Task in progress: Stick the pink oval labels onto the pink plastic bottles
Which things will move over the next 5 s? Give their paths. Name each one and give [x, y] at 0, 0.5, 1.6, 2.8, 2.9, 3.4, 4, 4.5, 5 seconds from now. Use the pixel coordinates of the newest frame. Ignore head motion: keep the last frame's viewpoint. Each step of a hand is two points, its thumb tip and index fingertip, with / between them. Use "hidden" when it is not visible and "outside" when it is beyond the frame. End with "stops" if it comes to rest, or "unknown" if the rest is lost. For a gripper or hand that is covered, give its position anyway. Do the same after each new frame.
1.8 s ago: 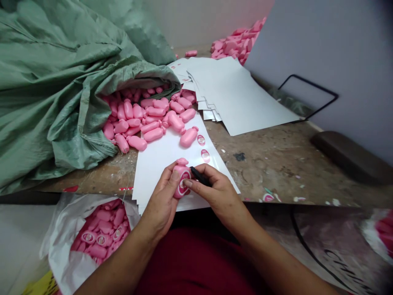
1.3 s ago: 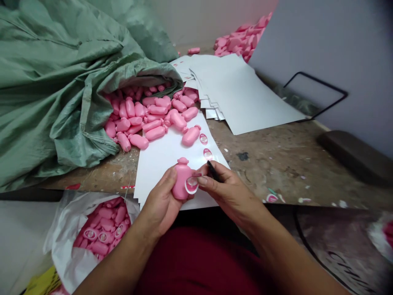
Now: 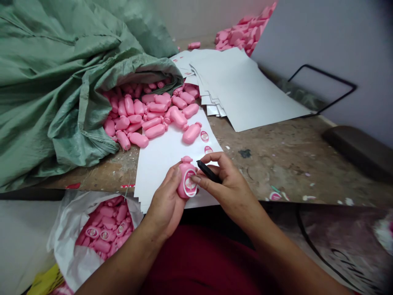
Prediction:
pink plastic bottle: [138, 139] [138, 139] [138, 139] [131, 135] [133, 133] [155, 155] stops
black pen-like tool: [208, 172] [207, 170] [211, 170] [195, 171] [196, 171] [188, 172] stops
left hand: [179, 165]/[190, 160] [180, 165]/[189, 161] [197, 178]/[188, 160] [150, 135]/[149, 131] [148, 138]/[149, 136] [167, 157]/[161, 148] [167, 155]/[160, 150] [167, 156]/[161, 152] [165, 154]/[161, 151]
right hand: [191, 175]/[201, 165] [191, 176]/[201, 164] [194, 172]/[198, 172] [185, 169]/[185, 172] [188, 169]/[187, 171] [181, 170]/[181, 173] [183, 168]/[184, 171] [182, 168]/[183, 171] [184, 171]/[184, 173]

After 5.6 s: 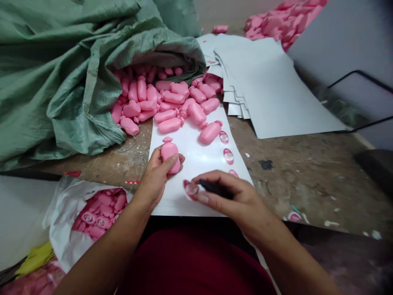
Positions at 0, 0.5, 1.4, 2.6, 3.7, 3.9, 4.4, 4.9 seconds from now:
pink plastic bottle: [170, 157] [195, 182] [208, 184] [203, 182] hidden hidden hidden hidden
pink plastic bottle: [170, 125] [170, 125] [170, 125] [170, 125] [170, 125] [171, 125] [203, 161] [198, 162]
black pen-like tool: [215, 189] [226, 177] [226, 174] [219, 173] [245, 155] [249, 160] [238, 182] [237, 183]
pink oval label: [192, 190] [203, 189] [202, 185] [198, 183] hidden hidden hidden hidden
left hand: [179, 154]/[172, 147] [186, 161]/[195, 159] [188, 160]/[204, 163] [209, 179]/[200, 162] [125, 188]/[121, 163] [175, 132]/[181, 123] [218, 157]/[208, 148] [217, 159]/[204, 149]
right hand: [192, 193]/[188, 186] [207, 178]/[215, 164] [211, 175]/[217, 163] [207, 174]/[208, 161] [230, 152]/[231, 150] [241, 154]/[233, 155] [232, 177]/[227, 179] [232, 177]/[227, 179]

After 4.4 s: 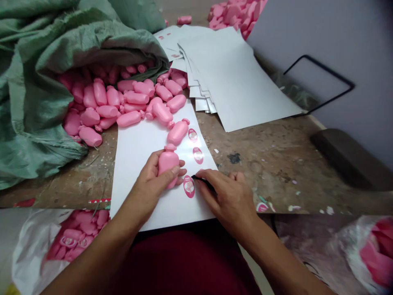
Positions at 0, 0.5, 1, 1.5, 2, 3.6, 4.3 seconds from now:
pink plastic bottle: [168, 166] [165, 167] [166, 167] [166, 166] [166, 167] [173, 187] hidden
black pen-like tool: [205, 183] [204, 184] [206, 184] [206, 183] [204, 183] [197, 188] [234, 165]
pink oval label: [189, 187] [189, 187] [189, 187] [189, 187] [185, 188] [173, 203] hidden
left hand: [177, 163]/[172, 151] [178, 164]/[170, 153] [176, 163]/[170, 155] [177, 164]/[170, 154] [176, 164]/[171, 154] [199, 219]/[183, 169] unknown
right hand: [198, 178]/[195, 180] [199, 179]/[195, 181] [199, 180]/[196, 180] [197, 180]/[194, 180] [191, 179]/[199, 185] [178, 191]/[184, 175] [215, 162]/[216, 160]

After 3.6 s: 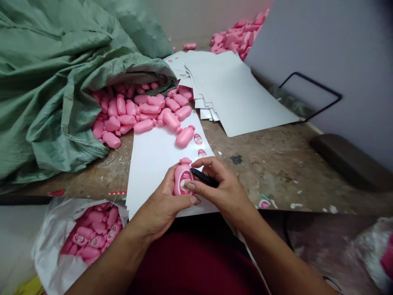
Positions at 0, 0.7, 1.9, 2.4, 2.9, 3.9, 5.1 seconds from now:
pink plastic bottle: [185, 137] [185, 137] [194, 156] [188, 157] [188, 157] [188, 157] [195, 175]
black pen-like tool: [204, 178] [235, 162] [222, 177] [220, 176] [223, 174] [219, 173] [230, 173]
pink oval label: [207, 171] [207, 171] [207, 171] [207, 171] [207, 171] [207, 171] [209, 184]
right hand: [188, 179]/[193, 169] [219, 159]/[220, 158] [213, 172]/[211, 175] [213, 170]/[213, 175] [215, 170]/[213, 172] [210, 169]/[208, 172] [214, 175]/[219, 168]

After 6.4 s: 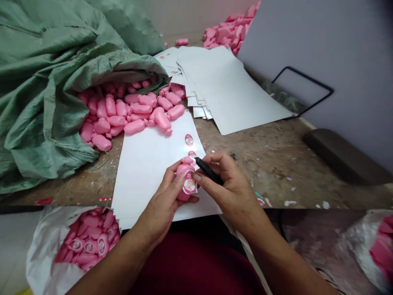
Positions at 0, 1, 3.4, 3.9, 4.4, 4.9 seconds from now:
pink plastic bottle: [134, 127] [134, 127] [134, 127] [130, 125] [174, 152] [173, 154]
black pen-like tool: [208, 171] [209, 181] [217, 194] [220, 202] [206, 157] [203, 158]
left hand: [184, 169]/[189, 161] [205, 198]/[192, 168] unknown
right hand: [194, 174]/[200, 166] [194, 180]/[207, 178] [213, 195]/[205, 186] [220, 201]/[209, 197] [198, 154]/[194, 154] [196, 154]/[196, 158]

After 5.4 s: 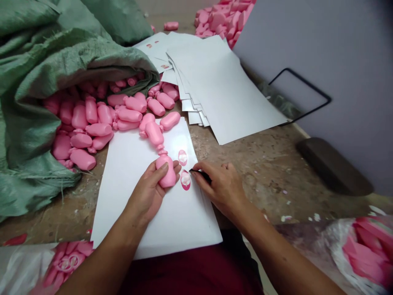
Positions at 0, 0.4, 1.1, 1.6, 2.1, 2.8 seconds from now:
pink plastic bottle: [166, 170] [165, 172] [165, 174] [164, 174] [164, 174] [180, 190]
black pen-like tool: [203, 175] [205, 175] [199, 174] [208, 174] [218, 174] [214, 186]
pink oval label: [185, 180] [185, 180] [185, 180] [185, 180] [194, 180] [184, 195]
left hand: [168, 163]/[169, 158] [169, 165]/[169, 159] [168, 165]/[168, 160] [168, 165]/[168, 161] [168, 165]/[167, 161] [162, 166]/[187, 167]
right hand: [194, 171]/[193, 173] [189, 172]/[198, 177] [188, 172]/[195, 174] [196, 171]/[202, 175] [197, 174]/[207, 180] [190, 185]/[194, 189]

